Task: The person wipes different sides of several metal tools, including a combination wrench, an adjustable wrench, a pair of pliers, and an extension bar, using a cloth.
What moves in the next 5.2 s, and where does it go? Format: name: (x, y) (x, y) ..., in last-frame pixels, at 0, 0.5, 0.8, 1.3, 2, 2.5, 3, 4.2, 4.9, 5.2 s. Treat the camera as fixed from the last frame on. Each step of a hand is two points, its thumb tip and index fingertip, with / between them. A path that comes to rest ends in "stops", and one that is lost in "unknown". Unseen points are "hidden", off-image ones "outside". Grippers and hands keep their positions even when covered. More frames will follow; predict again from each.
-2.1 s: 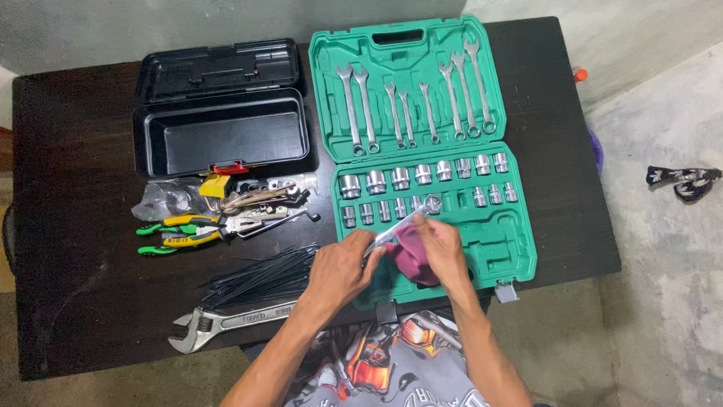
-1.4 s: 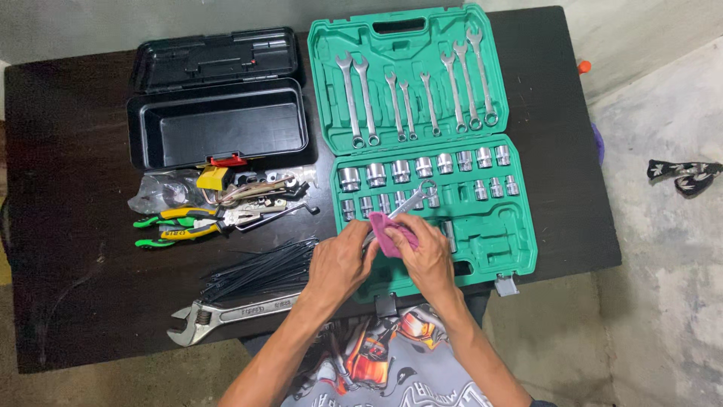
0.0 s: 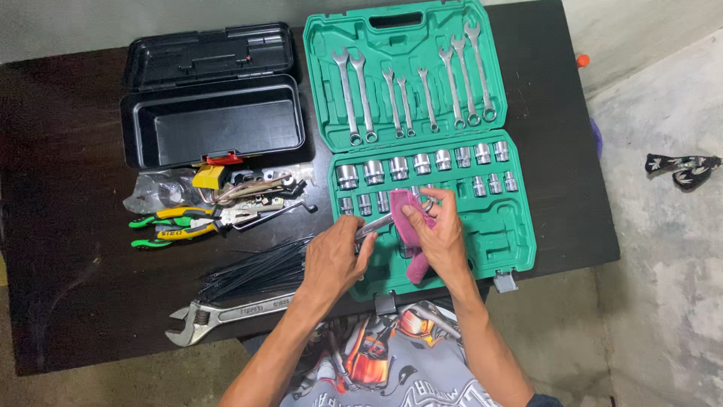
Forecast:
large silver combination wrench: (368, 228) (364, 228) (368, 228) (356, 235) (352, 238) stops
pink cloth: (410, 227) (416, 226) (413, 229) (422, 231) (407, 231) (408, 230) (417, 233) (422, 243) (415, 227) (417, 226)
right hand: (406, 210)/(425, 190) (416, 205)/(425, 195) (410, 211)/(420, 200) (423, 207)/(421, 195) (406, 239)/(407, 226) (405, 239)/(408, 227) (412, 232)/(410, 221) (407, 226)/(410, 227) (408, 230)/(411, 220) (412, 227)/(414, 218)

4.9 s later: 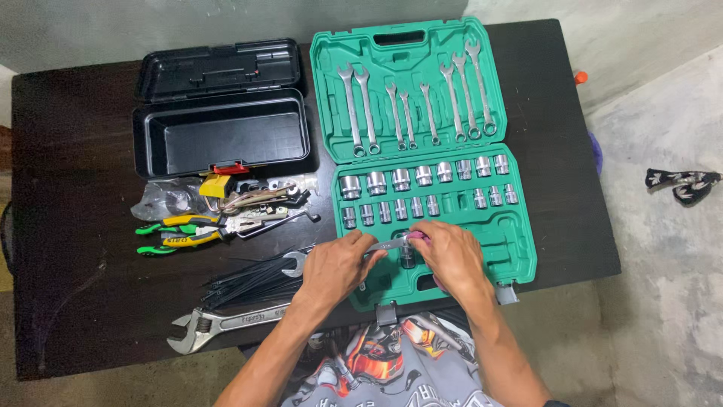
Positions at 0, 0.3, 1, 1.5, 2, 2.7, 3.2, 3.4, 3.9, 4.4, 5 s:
pink cloth: (418, 236) (420, 236) (421, 248) (419, 247) (420, 246) (422, 242) (421, 241) (428, 244) (427, 240) (436, 247) (430, 252)
right hand: (411, 240)/(414, 230) (415, 237)/(417, 227) (406, 231)/(413, 233) (399, 241)/(416, 238) (400, 244)/(413, 239) (405, 244)/(415, 233) (405, 248)/(411, 233) (406, 247)/(421, 237) (406, 247)/(419, 233) (415, 235)/(422, 225) (426, 226)/(420, 208)

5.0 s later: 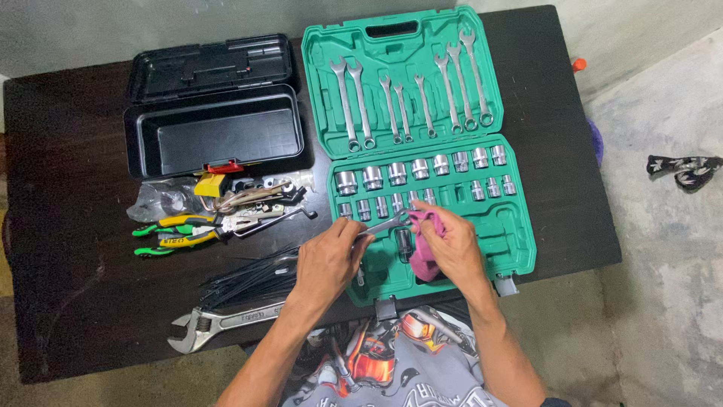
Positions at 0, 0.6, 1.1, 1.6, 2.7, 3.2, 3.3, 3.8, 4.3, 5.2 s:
large silver combination wrench: (354, 237) (356, 242) (356, 243) (357, 242) (363, 257) (358, 250) (358, 249) (352, 223) (360, 215) (371, 231)
pink cloth: (425, 246) (405, 240) (415, 241) (420, 249) (414, 248) (401, 242) (400, 246) (398, 273) (387, 276) (381, 247)
left hand: (372, 241)/(360, 233) (377, 242)/(366, 238) (377, 242)/(366, 240) (375, 244)/(367, 239) (384, 245)/(366, 261) (381, 249)/(362, 253) (381, 254)/(363, 252) (370, 254)/(367, 219) (356, 217)/(367, 225) (365, 219)/(386, 231)
right hand: (420, 220)/(414, 202) (389, 219)/(398, 207) (419, 205)/(398, 210) (418, 215)/(394, 221) (403, 243)/(402, 220) (390, 237)/(396, 232) (390, 237)/(396, 236) (387, 252)/(377, 262) (376, 257)/(372, 274) (364, 243)/(379, 228)

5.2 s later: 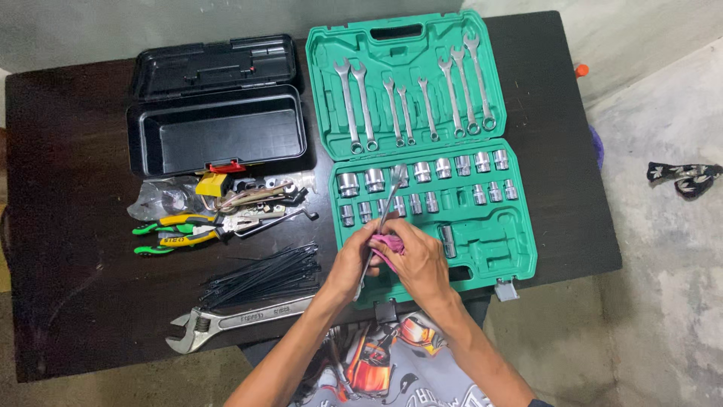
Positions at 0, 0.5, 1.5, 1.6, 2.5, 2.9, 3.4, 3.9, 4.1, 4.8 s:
large silver combination wrench: (377, 232) (387, 230) (383, 249) (383, 249) (386, 247) (385, 244) stops
pink cloth: (387, 248) (399, 233) (418, 219) (421, 224) (432, 233) (429, 239) (433, 235) (433, 242) (429, 244) (431, 221)
left hand: (371, 219)/(391, 232) (365, 221)/(391, 239) (388, 244)/(389, 243) (389, 246)/(391, 243) (392, 249)/(390, 246) (393, 250)/(393, 236) (392, 250)/(390, 231) (387, 247)/(386, 230) stops
right hand: (371, 244)/(385, 228) (387, 233)/(392, 218) (407, 213)/(440, 176) (407, 212)/(425, 181) (439, 192)/(423, 192) (438, 202)/(440, 193) (455, 207)/(448, 192) (440, 219)/(432, 207) (440, 218)/(433, 211) (432, 217)/(429, 210)

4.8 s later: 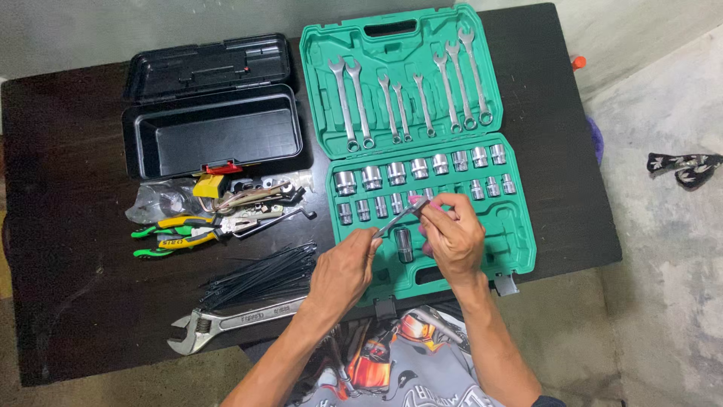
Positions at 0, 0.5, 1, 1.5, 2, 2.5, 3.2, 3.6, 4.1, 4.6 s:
large silver combination wrench: (373, 240) (375, 239) (373, 240) (367, 250) (367, 252) (376, 238) (379, 241) (390, 234) (400, 219) (388, 213)
pink cloth: (423, 217) (418, 217) (428, 227) (417, 217) (395, 219) (404, 244) (417, 226) (402, 230) (398, 226) (368, 237)
left hand: (379, 243)/(374, 235) (380, 244)/(376, 240) (379, 243)/(371, 239) (372, 234)/(367, 257) (373, 229)/(370, 259) (376, 232)/(383, 250) (373, 247)/(375, 241) (363, 266)/(373, 234) (369, 244)/(360, 241) (362, 243)/(360, 238)
right hand: (423, 214)/(420, 206) (421, 216)/(415, 199) (414, 216)/(428, 197) (404, 217)/(415, 191) (386, 228)/(381, 210) (402, 222)/(399, 211) (376, 253)/(380, 224) (408, 239)/(389, 221) (400, 239)/(384, 216) (375, 259)/(355, 228)

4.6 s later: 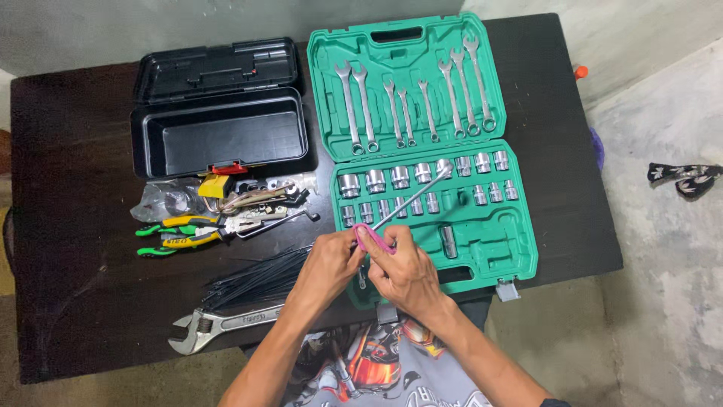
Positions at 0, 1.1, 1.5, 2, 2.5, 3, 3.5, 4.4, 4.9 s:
large silver combination wrench: (392, 215) (397, 226) (386, 225) (373, 217) (341, 141) (327, 98) stops
pink cloth: (372, 239) (446, 209) (444, 222) (425, 236) (365, 205) (353, 172) (350, 173) (360, 181) (354, 173)
left hand: (365, 245)/(363, 240) (367, 251)/(364, 242) (347, 245)/(351, 221) (345, 211)/(335, 201) (336, 101)/(318, 76) (324, 60)/(308, 47) (327, 62)/(316, 53) (319, 66)/(317, 61) (320, 65)/(316, 59)
right hand: (378, 260)/(359, 229) (450, 206)/(453, 172) (436, 217)/(442, 189) (416, 236)/(416, 225) (355, 222)/(353, 195) (331, 152)/(337, 144) (324, 147)/(331, 142) (331, 145)/(333, 126) (321, 154)/(328, 130)

